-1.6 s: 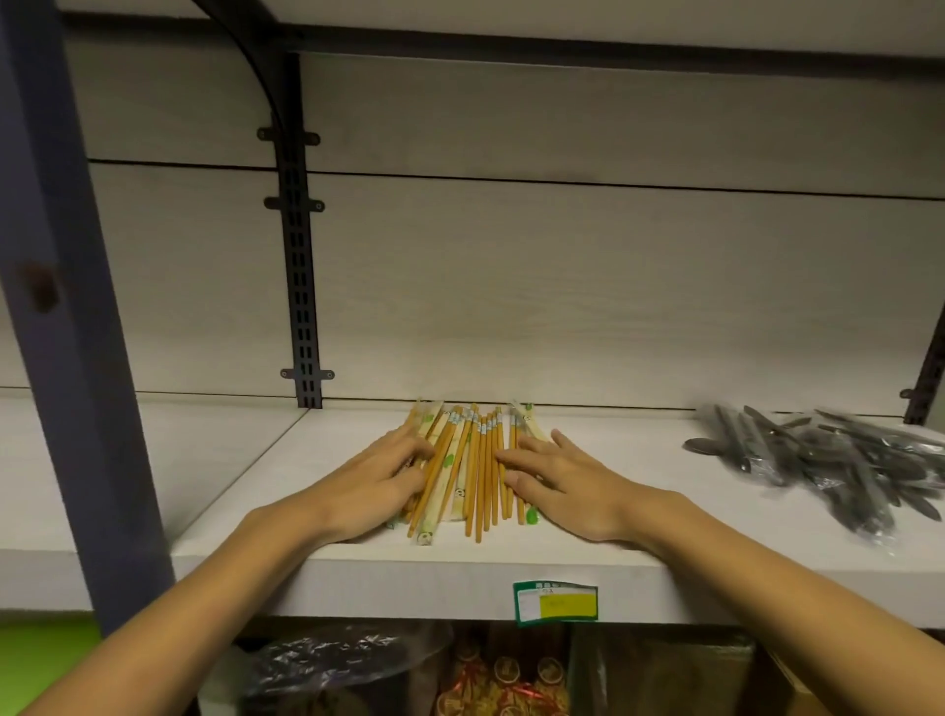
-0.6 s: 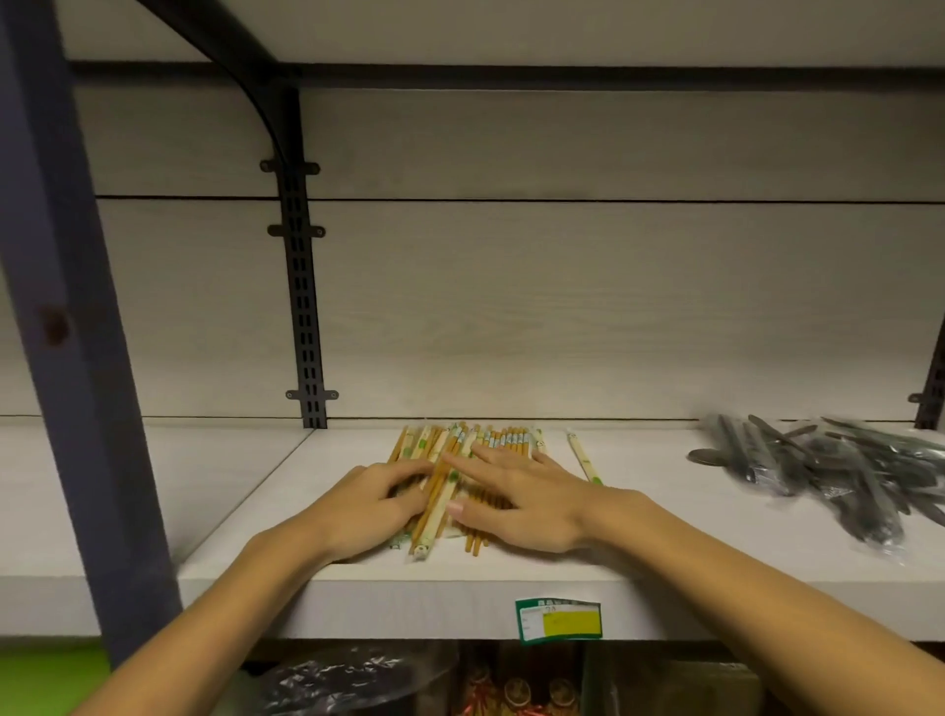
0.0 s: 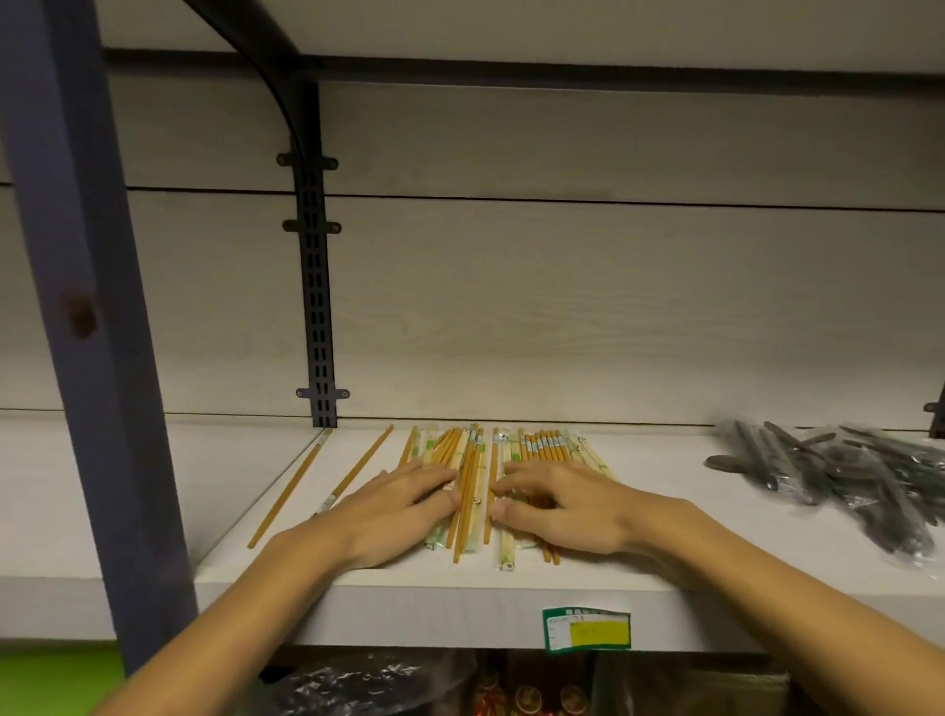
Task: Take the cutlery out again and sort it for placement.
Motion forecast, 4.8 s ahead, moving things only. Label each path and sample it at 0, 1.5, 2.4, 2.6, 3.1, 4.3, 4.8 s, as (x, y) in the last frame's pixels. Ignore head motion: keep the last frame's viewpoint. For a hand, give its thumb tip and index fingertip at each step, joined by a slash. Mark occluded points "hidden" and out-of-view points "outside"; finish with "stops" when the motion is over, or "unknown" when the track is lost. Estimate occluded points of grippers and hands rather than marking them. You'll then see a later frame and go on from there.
brown bamboo chopsticks: (472, 487) (481, 474) (401, 480) (401, 480) (401, 480) (401, 480) (477, 495)
wrapped disposable chopsticks: (505, 495) (466, 494) (461, 489) (464, 481) (575, 466) (651, 515) (676, 474)
left hand: (460, 488)/(463, 460) (394, 474)/(412, 458) (368, 459)/(383, 435) (363, 449)/(380, 438) (378, 407)/(382, 400) (576, 474)/(569, 459) (489, 492)/(480, 482)
right hand: (490, 503)/(483, 475) (468, 504)/(454, 484) (421, 511)/(437, 491) (431, 509)/(438, 483) (558, 478)/(555, 457) (623, 451)/(609, 447) (514, 502)/(518, 496)

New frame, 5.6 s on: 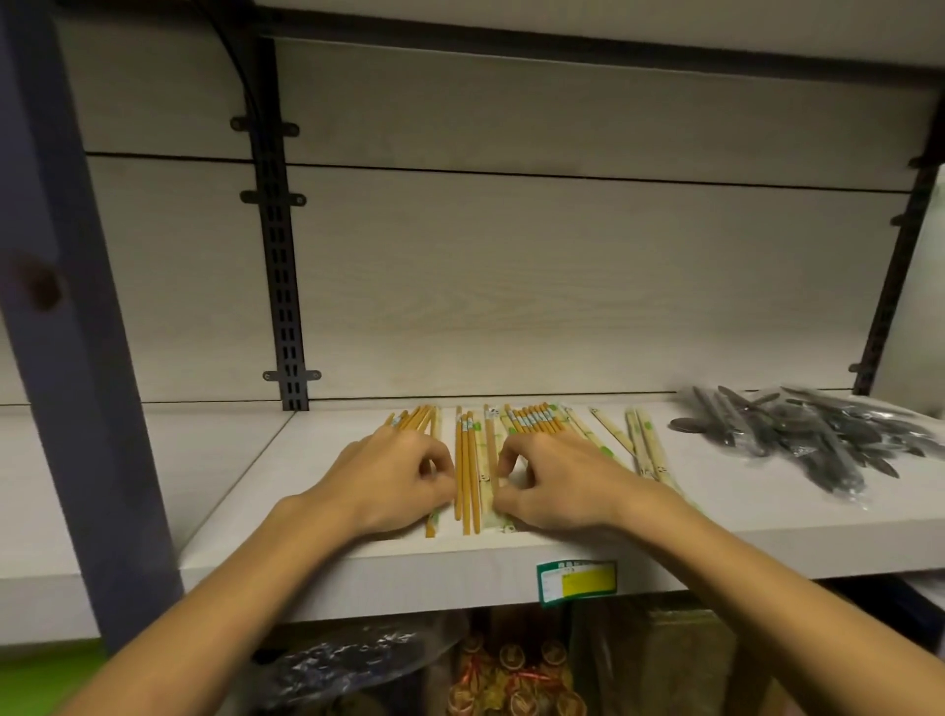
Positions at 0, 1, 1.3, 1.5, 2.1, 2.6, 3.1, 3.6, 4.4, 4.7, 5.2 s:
brown bamboo chopsticks: (428, 458) (379, 464) (411, 445) (406, 447) (403, 462) (403, 462) (421, 457) (414, 453) (415, 457) (398, 474) (416, 459)
wrapped disposable chopsticks: (644, 450) (644, 450) (644, 450) (644, 450) (638, 457) (663, 459) (659, 449) stops
single brown bamboo chopstick: hidden hidden hidden hidden hidden hidden hidden hidden (360, 445) (354, 457) (352, 465)
left hand: (454, 473)/(458, 476) (508, 467)/(486, 473) (485, 478)/(472, 480) (491, 473)/(475, 477) (630, 429)/(618, 439) (688, 419)/(650, 418) (423, 457)/(405, 455) (389, 464)/(400, 467) (341, 460)/(353, 456) (315, 458)/(337, 446) (327, 458)/(344, 452)
right hand: (488, 491)/(491, 470) (554, 449)/(550, 436) (577, 461)/(569, 454) (583, 459)/(573, 451) (714, 445)/(701, 437) (699, 428)/(688, 426) (537, 447)/(523, 432) (423, 475)/(409, 460) (421, 474)/(385, 456) (402, 478)/(350, 458) (407, 482)/(350, 482)

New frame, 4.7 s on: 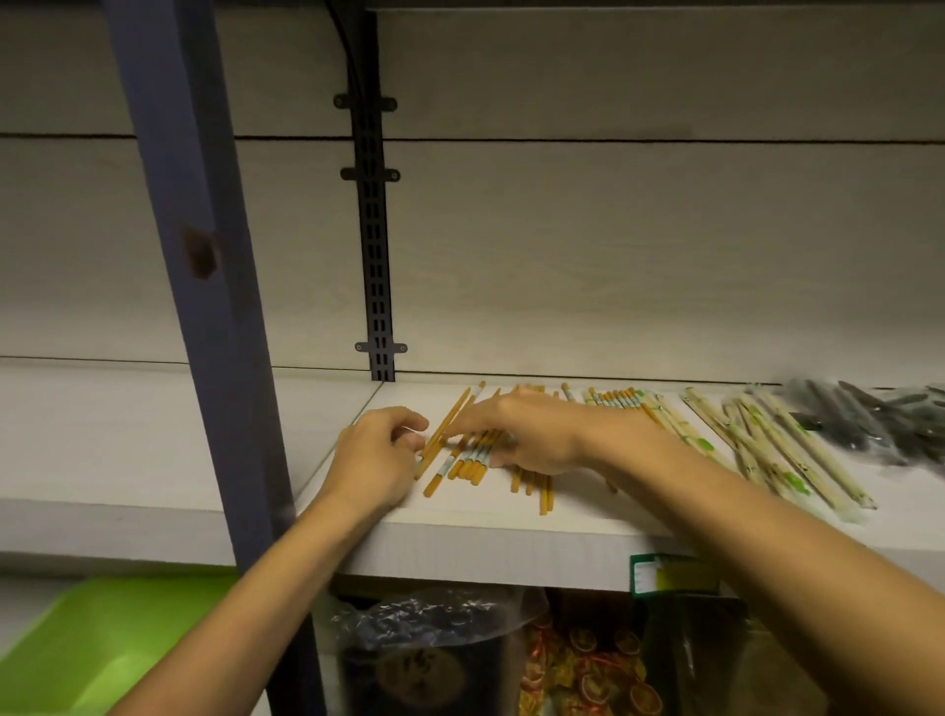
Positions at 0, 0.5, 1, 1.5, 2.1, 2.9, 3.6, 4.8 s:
brown bamboo chopsticks: (480, 447) (498, 434) (497, 434) (495, 447) (502, 442) (508, 360) (517, 369) (488, 428)
single brown bamboo chopstick: (442, 428) (440, 435) (438, 439) (437, 440) (447, 434) (421, 392) (462, 337) hidden
left hand: (406, 426)/(426, 416) (418, 427)/(434, 422) (422, 431)/(434, 433) (422, 433)/(436, 435) (440, 436)/(433, 432) (398, 391)/(408, 377) (468, 257)/(461, 243) (503, 412)/(509, 397)
right hand: (488, 452)/(438, 428) (493, 456)/(438, 451) (497, 457)/(466, 465) (488, 459)/(476, 467) (487, 460)/(474, 471) (515, 360)/(490, 343) (556, 279)/(557, 288) (522, 430)/(532, 437)

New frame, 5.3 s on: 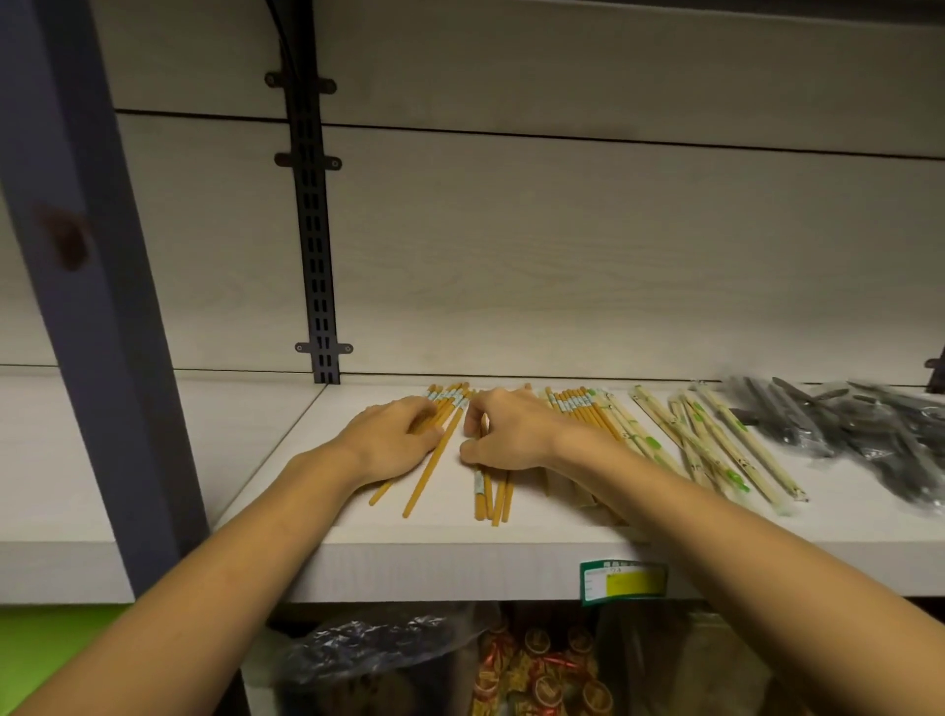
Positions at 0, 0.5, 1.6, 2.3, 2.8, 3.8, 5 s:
brown bamboo chopsticks: (425, 435) (427, 431) (428, 440) (446, 453) (463, 433) (486, 441) (476, 453)
wrapped disposable chopsticks: (709, 446) (709, 446) (709, 446) (709, 446) (709, 446) (735, 463) (718, 438)
left hand: (442, 423)/(438, 401) (454, 428)/(456, 407) (454, 387)/(452, 388) (494, 423)/(476, 398) (547, 467)/(538, 433) (582, 439)/(577, 423) (486, 451)/(462, 423)
right hand: (455, 449)/(467, 433) (459, 441)/(471, 428) (480, 383)/(497, 382) (510, 473)/(521, 510) (564, 464)/(559, 463) (670, 424)/(657, 404) (507, 463)/(494, 440)

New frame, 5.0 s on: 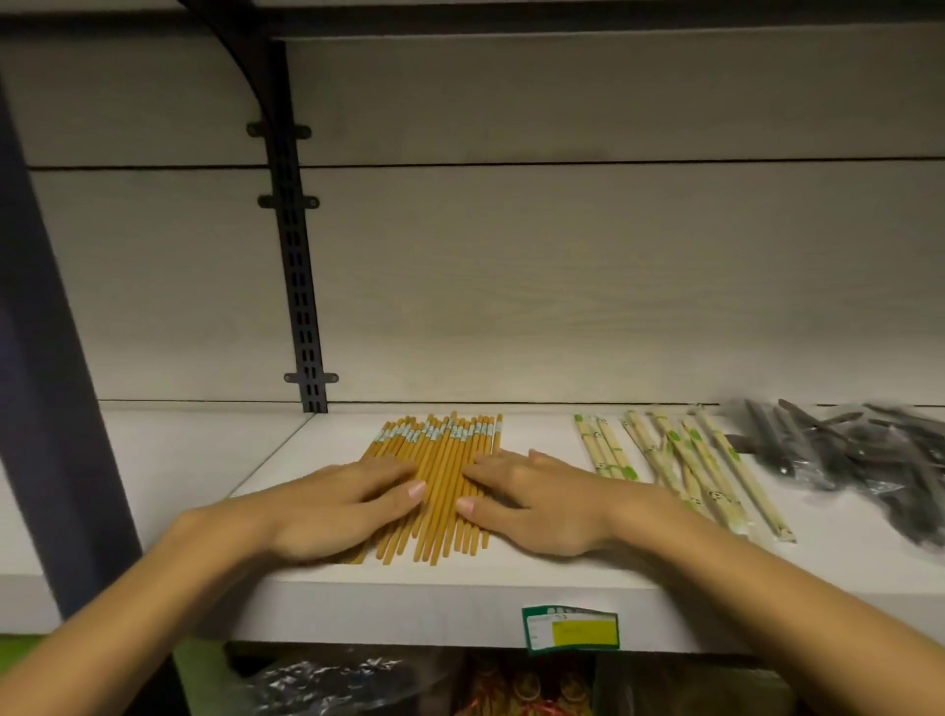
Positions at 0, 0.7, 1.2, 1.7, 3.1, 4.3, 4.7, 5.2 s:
brown bamboo chopsticks: (436, 484) (418, 486) (414, 467) (414, 467) (414, 467) (414, 467) (414, 467) (427, 488)
wrapped disposable chopsticks: (687, 469) (646, 479) (574, 488) (618, 492) (594, 491) (598, 489) (596, 487) (559, 489)
left hand: (428, 485)/(425, 453) (492, 492)/(494, 467) (547, 511)/(551, 476) (615, 509)/(611, 472) (586, 500)/(576, 460) (628, 528)/(597, 482) (622, 522)/(606, 469) (440, 494)/(442, 447)
right hand: (458, 497)/(459, 470) (630, 481)/(633, 444) (602, 487)/(580, 459) (679, 458)/(646, 440) (606, 469)/(600, 467) (649, 480)/(643, 446) (636, 465)/(618, 433) (559, 496)/(549, 451)

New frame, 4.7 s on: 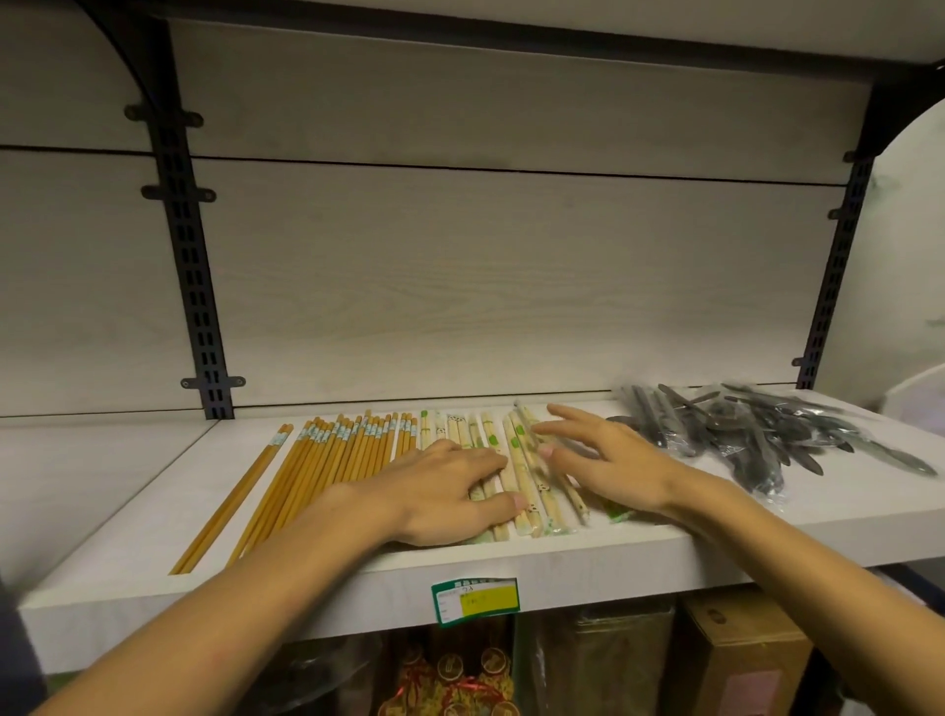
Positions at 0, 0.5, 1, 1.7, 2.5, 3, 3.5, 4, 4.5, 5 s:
brown bamboo chopsticks: (328, 469) (341, 485) (326, 487) (334, 486) (324, 481) (321, 476) (325, 488) stops
wrapped disposable chopsticks: (502, 469) (471, 474) (475, 474) (471, 478) (470, 479) (464, 479) (458, 480) (457, 481) stops
left hand: (524, 498)/(513, 453) (354, 489)/(358, 445) (340, 467)/(340, 438) (368, 478)/(380, 432) (410, 503)/(425, 440) (410, 515)/(428, 475) (344, 510)/(370, 456) (344, 504)/(364, 471) (359, 509)/(384, 456) (369, 530)/(387, 460)
right hand: (537, 447)/(523, 420) (470, 481)/(463, 442) (472, 461)/(469, 426) (431, 468)/(425, 418) (432, 477)/(428, 433) (435, 477)/(425, 449) (420, 499)/(405, 434) (419, 505)/(399, 460) (402, 516)/(383, 463) (402, 514)/(380, 460)

